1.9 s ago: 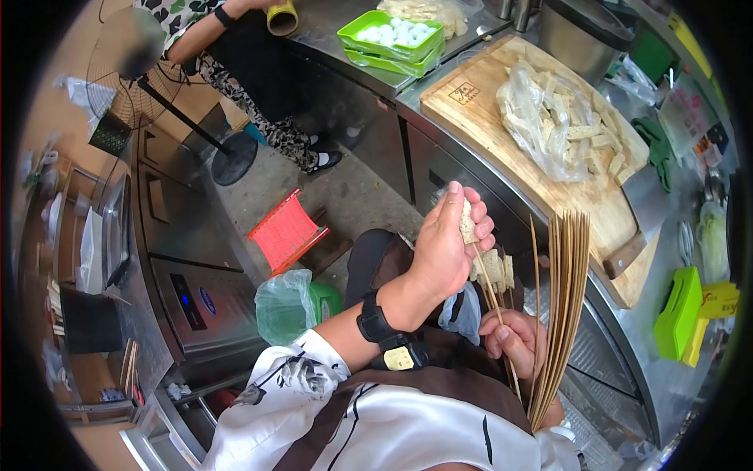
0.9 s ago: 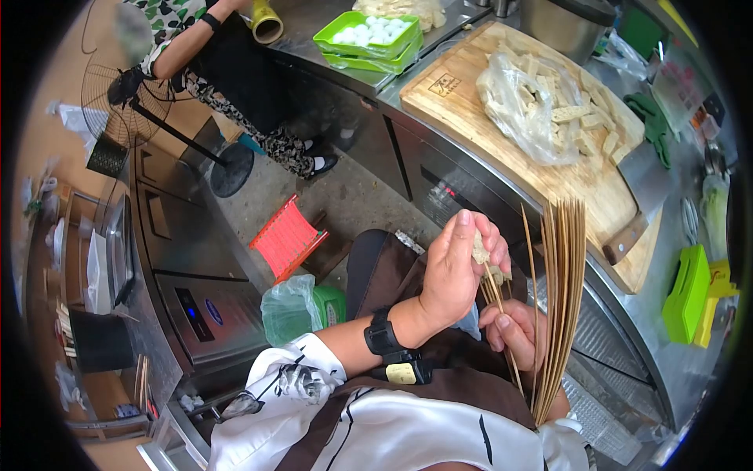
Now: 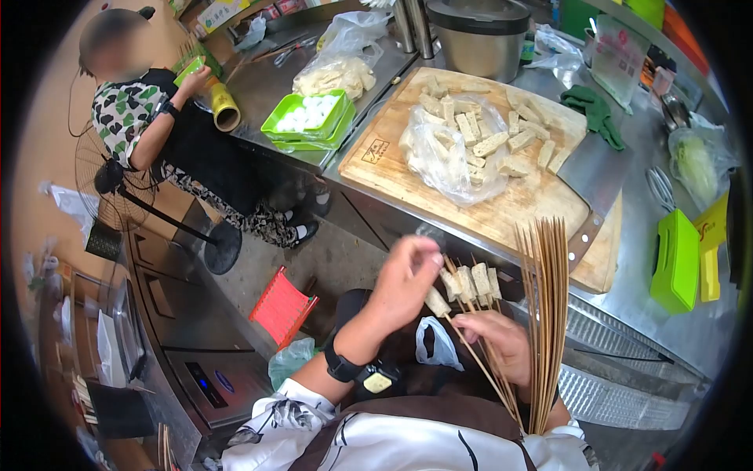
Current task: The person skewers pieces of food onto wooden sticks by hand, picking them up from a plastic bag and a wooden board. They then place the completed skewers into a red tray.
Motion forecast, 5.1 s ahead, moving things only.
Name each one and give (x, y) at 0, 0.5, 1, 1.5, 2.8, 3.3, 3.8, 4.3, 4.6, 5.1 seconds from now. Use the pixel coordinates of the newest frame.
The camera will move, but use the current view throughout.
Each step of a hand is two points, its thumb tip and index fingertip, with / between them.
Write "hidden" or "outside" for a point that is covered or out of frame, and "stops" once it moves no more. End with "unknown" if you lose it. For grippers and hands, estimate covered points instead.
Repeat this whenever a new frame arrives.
bundle of bare wooden skewers: (547, 316) (562, 302) (560, 320) (557, 342) (534, 341) (530, 338) (527, 332) (523, 330) (524, 332) (538, 332)
bunch of tofu skewers: (476, 306) (499, 295) (489, 309) (482, 329) (452, 340) (455, 336) (460, 330) (459, 328) (458, 330) (471, 324)
tofu strip: (437, 303) (467, 275) (460, 290) (449, 308) hidden hidden hidden hidden hidden hidden
tofu strip: hidden hidden hidden (385, 211) (395, 288) (401, 290) (419, 300) (426, 308) (437, 317) (442, 313)
left hand: (436, 255)/(437, 250) (464, 157)/(444, 146) (456, 185)/(460, 149) (399, 216)/(391, 192) (376, 263)/(395, 264) (374, 267)/(400, 277) (393, 277)/(419, 286) (397, 289)/(428, 290) (409, 295)/(439, 294) (425, 291)/(424, 268)
right hand: (478, 336)/(461, 319) (493, 336)/(476, 320) (485, 349)/(476, 327) (474, 369)/(465, 348) (454, 368)/(448, 363) (455, 365)/(449, 360) (456, 353)/(450, 351) (454, 350)/(448, 348) (454, 353)/(448, 348) (476, 340)/(462, 331)

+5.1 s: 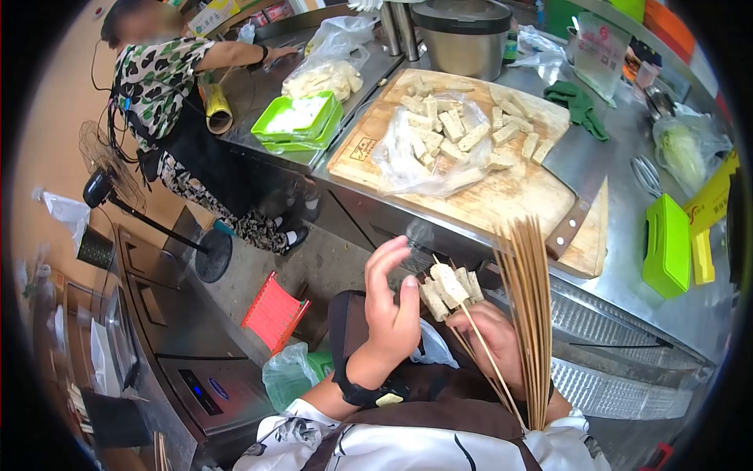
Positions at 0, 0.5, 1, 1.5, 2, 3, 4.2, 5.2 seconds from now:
bundle of bare wooden skewers: (532, 316) (547, 308) (530, 306) (537, 296) (547, 284) (548, 302) (528, 306) (535, 302)
bunch of tofu skewers: (464, 311) (476, 299) (472, 302) (476, 290) (479, 278) (484, 295) (451, 304) (460, 307)
tofu strip: hidden hidden hidden hidden hidden hidden (401, 238) (439, 262)
left hand: (417, 278)/(414, 254) (461, 284)/(464, 276) (485, 251)/(479, 254) (469, 251)/(460, 252) (426, 145)/(436, 136) (426, 171)/(443, 157) (388, 225)/(401, 207) (424, 248)/(442, 234)
right hand: (470, 327)/(456, 318) (483, 319)/(472, 319) (463, 333)/(451, 329) (485, 304)/(466, 300) (488, 313)/(477, 322) (485, 331)/(476, 335) (462, 333)/(454, 344) (471, 324)/(462, 339)

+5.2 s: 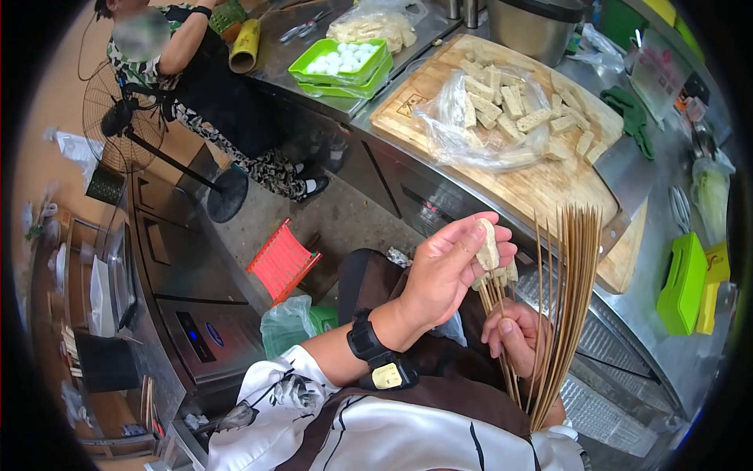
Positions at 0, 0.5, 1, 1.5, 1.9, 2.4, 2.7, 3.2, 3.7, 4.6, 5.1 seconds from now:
bundle of bare wooden skewers: (569, 309) (572, 313) (574, 322) (589, 319) (588, 305) (586, 296) (585, 300) (582, 312) (539, 326) stops
bunch of tofu skewers: (495, 297) (497, 296) (506, 298) (521, 293) (523, 281) (520, 274) (520, 280) (505, 289) (457, 309) (462, 314) (467, 316)
tofu strip: (486, 245) (487, 270) (487, 275) hidden hidden hidden hidden hidden hidden hidden hidden
tofu strip: hidden hidden hidden hidden hidden (472, 142) (477, 129) (448, 167) (411, 233) (425, 252) (441, 263)
left hand: (475, 227)/(493, 215) (481, 252)/(495, 243) (491, 256)/(492, 227) (512, 240)/(517, 237) (464, 136)/(485, 132) (455, 148)/(476, 136) (470, 155)/(476, 139) (428, 142)/(448, 133) (389, 201)/(411, 209) (400, 220)/(427, 236) (419, 227)/(448, 248)
right hand: (503, 317)/(490, 330) (505, 316)/(491, 322) (496, 324)/(489, 316) (516, 345)/(514, 326) (518, 319)/(519, 305) (519, 310)/(520, 296) (519, 313)/(518, 302) (507, 325)/(505, 314) (456, 338)/(455, 331) (460, 337)/(457, 334) (466, 335)/(463, 333)

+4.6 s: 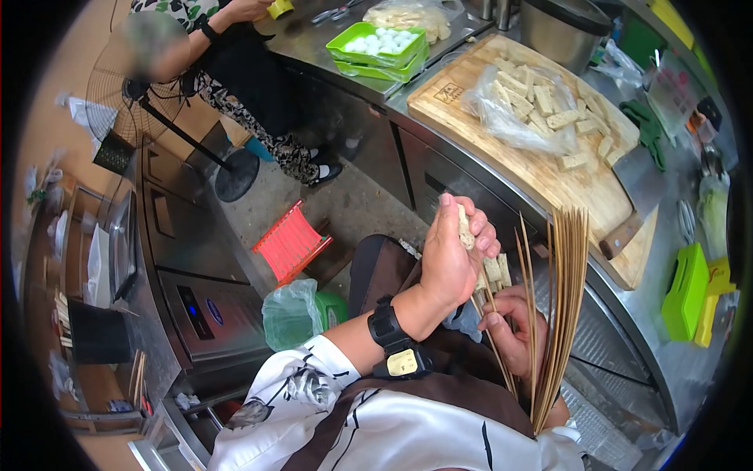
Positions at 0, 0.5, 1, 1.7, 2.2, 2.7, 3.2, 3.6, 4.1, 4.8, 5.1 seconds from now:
bundle of bare wooden skewers: (565, 312) (568, 311) (571, 310) (583, 309) (574, 310) (574, 309) (577, 307) (585, 299) (592, 273) (588, 290) (568, 298)
bunch of tofu skewers: (492, 294) (497, 296) (503, 294) (509, 290) (503, 290) (505, 285) (516, 281) (523, 276) (544, 252) (522, 268) (491, 281)
tofu strip: (465, 227) (482, 237) (500, 251) (498, 266) (488, 262) (485, 258) hidden hidden hidden hidden hidden
tofu strip: hidden hidden hidden hidden hidden hidden hidden hidden hidden (474, 177) (446, 208)
left hand: (442, 194)/(468, 211) (464, 200)/(489, 223) (486, 219)/(507, 241) (503, 238)/(506, 237) (477, 260)/(491, 233) (470, 252)/(485, 232) (529, 242)/(529, 245) (517, 177)/(524, 165) (512, 90)/(522, 74) (460, 146)/(482, 145) (429, 178)/(452, 182)
right hand: (489, 317)/(486, 314) (494, 315)/(491, 314) (501, 314)/(500, 309) (518, 306)/(515, 294) (517, 314)/(508, 292) (509, 321)/(502, 305) (510, 313)/(499, 307) (524, 324)/(512, 332) (543, 295)/(532, 298) (521, 310)/(514, 315) (494, 318)/(485, 329)

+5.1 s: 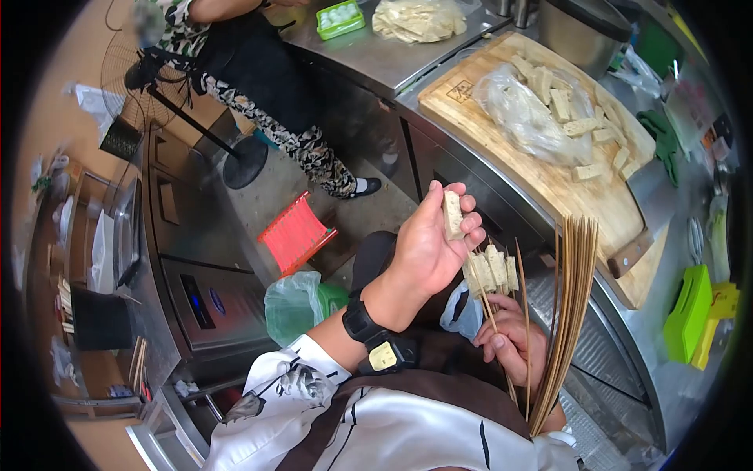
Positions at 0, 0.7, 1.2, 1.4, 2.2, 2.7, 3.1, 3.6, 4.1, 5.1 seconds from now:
bundle of bare wooden skewers: (571, 318) (565, 321) (572, 319) (571, 318) (585, 324) (618, 323) (602, 301) (601, 292) (602, 301) (529, 425)
bunch of tofu skewers: (494, 294) (493, 297) (500, 299) (500, 300) (514, 295) (560, 284) (553, 273) (557, 266) (555, 272) (441, 381)
tofu strip: (453, 215) (470, 235) (491, 252) (495, 260) (503, 273) hidden hidden hidden hidden hidden
left hand: (437, 183)/(460, 189) (452, 204)/(476, 212) (477, 225)/(502, 234) (481, 234)/(506, 243) (502, 239)/(501, 215) (558, 244)/(560, 252) (556, 98)/(574, 87) (535, 117)/(548, 96) (523, 112)/(524, 96) (449, 319)/(455, 317)
right hand: (494, 333)/(484, 342) (496, 331)/(483, 344) (504, 326)/(491, 339) (503, 325)/(491, 338) (519, 324)/(511, 321) (580, 337)/(547, 311) (546, 316)/(536, 318) (554, 306)/(543, 308) (547, 313)/(542, 312) (452, 427)/(448, 414)

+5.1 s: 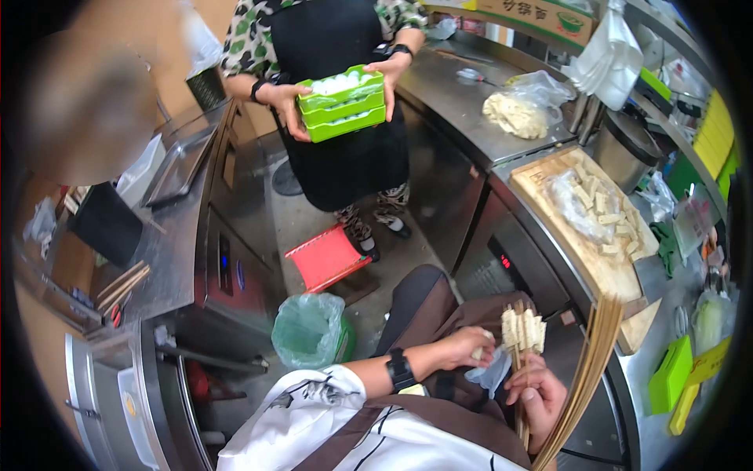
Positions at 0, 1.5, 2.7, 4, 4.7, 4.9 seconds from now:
bundle of bare wooden skewers: (586, 377) (714, 145) (704, 165) (687, 203) (647, 202) (639, 186)
bunch of tofu skewers: (521, 347) (668, 126) (676, 140) (678, 165) (634, 160) (621, 148)
tofu strip: (481, 346) hidden (548, 159) (559, 155) stops
left hand: (494, 340)/(496, 341) (653, 240)/(657, 243) (553, 160)/(552, 159) (564, 158)/(562, 156) stops
right hand: (526, 388)/(517, 384) (688, 143)/(678, 157) (671, 131)/(669, 136) (659, 138)/(656, 146) (603, 128)/(603, 137) (592, 123)/(592, 132)

